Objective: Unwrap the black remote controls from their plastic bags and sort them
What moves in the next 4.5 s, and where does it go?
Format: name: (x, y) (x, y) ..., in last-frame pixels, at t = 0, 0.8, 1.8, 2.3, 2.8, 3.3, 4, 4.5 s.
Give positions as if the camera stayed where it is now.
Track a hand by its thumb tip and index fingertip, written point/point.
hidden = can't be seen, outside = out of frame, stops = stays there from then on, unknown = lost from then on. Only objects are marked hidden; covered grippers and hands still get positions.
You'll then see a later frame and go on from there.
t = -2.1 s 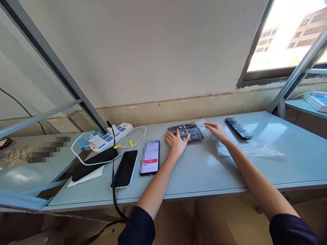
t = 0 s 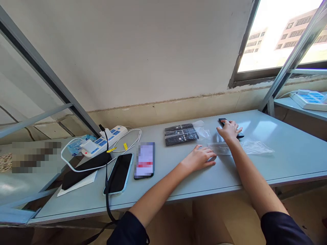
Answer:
black remote control: (230, 128) (230, 128) (226, 128) (220, 127) (218, 124) (209, 113) (200, 114) (202, 111)
clear plastic bag: (238, 148) (210, 143) (185, 138) (182, 136) (181, 137) (174, 135) stops
left hand: (214, 162)/(216, 157) (184, 133)/(187, 133) (199, 149)/(199, 150) (189, 145)/(195, 146) (195, 147)/(198, 144) (186, 135)/(188, 135) (182, 130)/(182, 131) (182, 130)/(184, 132)
right hand: (217, 128)/(219, 123) (215, 129)/(217, 125) (219, 130)/(218, 126) (215, 131)/(216, 123) (214, 126)/(216, 119) (212, 118)/(211, 112) (212, 118)/(199, 121) (207, 117)/(209, 112)

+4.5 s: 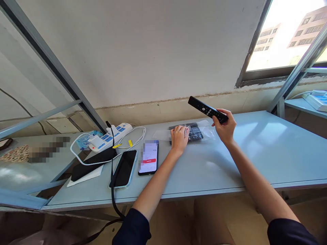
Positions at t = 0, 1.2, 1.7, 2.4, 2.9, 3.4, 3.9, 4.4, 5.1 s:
black remote control: (208, 110) (208, 128) (200, 134) (193, 135) (200, 124) (198, 125) (191, 132) (180, 143) (184, 141)
clear plastic bag: (176, 135) (176, 137) (176, 137) (177, 136) (187, 131) (187, 131) (190, 132) (187, 141) (190, 138)
left hand: (187, 129)/(188, 131) (193, 138)/(191, 136) (194, 139)/(190, 135) (194, 138)/(191, 131) (192, 133)/(188, 126) (195, 133)/(190, 124) (197, 134)/(193, 125) (205, 142)/(200, 134) (202, 139)/(198, 133)
right hand: (213, 116)/(215, 112) (216, 116)/(216, 120) (206, 123)/(203, 131) (201, 134)/(187, 128) (210, 117)/(202, 117) (211, 113)/(197, 120) (200, 123)/(195, 127) (194, 139)/(192, 137) (203, 132)/(195, 123)

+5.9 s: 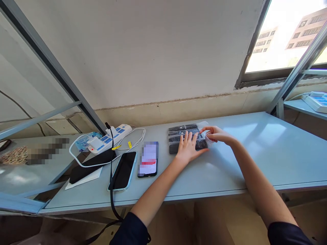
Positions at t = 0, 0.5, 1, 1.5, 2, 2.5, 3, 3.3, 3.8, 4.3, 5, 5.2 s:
black remote control: (188, 146) (190, 146) (190, 147) (186, 150) (184, 151) (184, 150) (184, 152) (184, 152) (186, 149) (186, 148) (185, 148) (188, 148)
left hand: (207, 148)/(196, 134) (201, 147)/(198, 135) (207, 153)/(209, 146) (205, 152)/(206, 149) (202, 150)/(210, 147) (206, 151)/(210, 147) (205, 153)/(199, 145) (204, 153)/(200, 147) (206, 153)/(205, 147) (213, 156)/(207, 143) (194, 154)/(192, 140) (197, 153)/(196, 139)
right hand: (207, 138)/(200, 135) (207, 130)/(203, 132) (213, 123)/(208, 125) (215, 122)/(210, 124) (215, 121)/(210, 123) (215, 121)/(210, 123) (215, 122)/(210, 124) (215, 122)/(210, 124) (214, 122)/(209, 124) (214, 122)/(208, 124) (206, 129)/(205, 133) (206, 128)/(204, 132)

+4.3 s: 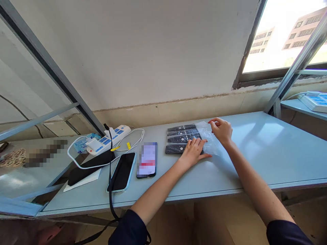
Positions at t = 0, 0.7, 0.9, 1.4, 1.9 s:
left hand: (212, 156)/(205, 143) (192, 154)/(191, 140) (196, 153)/(195, 139) (195, 146)/(191, 136) (192, 142)/(182, 135)
right hand: (212, 122)/(207, 124) (205, 129)/(203, 133) (205, 129)/(203, 132) (202, 131)/(201, 133) (202, 131)/(201, 134)

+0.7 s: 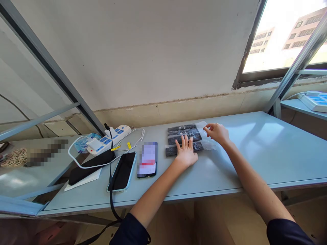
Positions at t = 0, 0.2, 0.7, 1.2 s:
left hand: (193, 154)/(191, 140) (196, 153)/(195, 139) (195, 146)/(191, 136) (192, 142)/(182, 135)

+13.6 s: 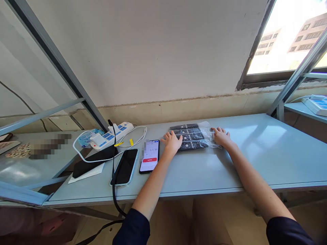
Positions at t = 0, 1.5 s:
left hand: (179, 136)/(172, 133) (190, 140)/(183, 133)

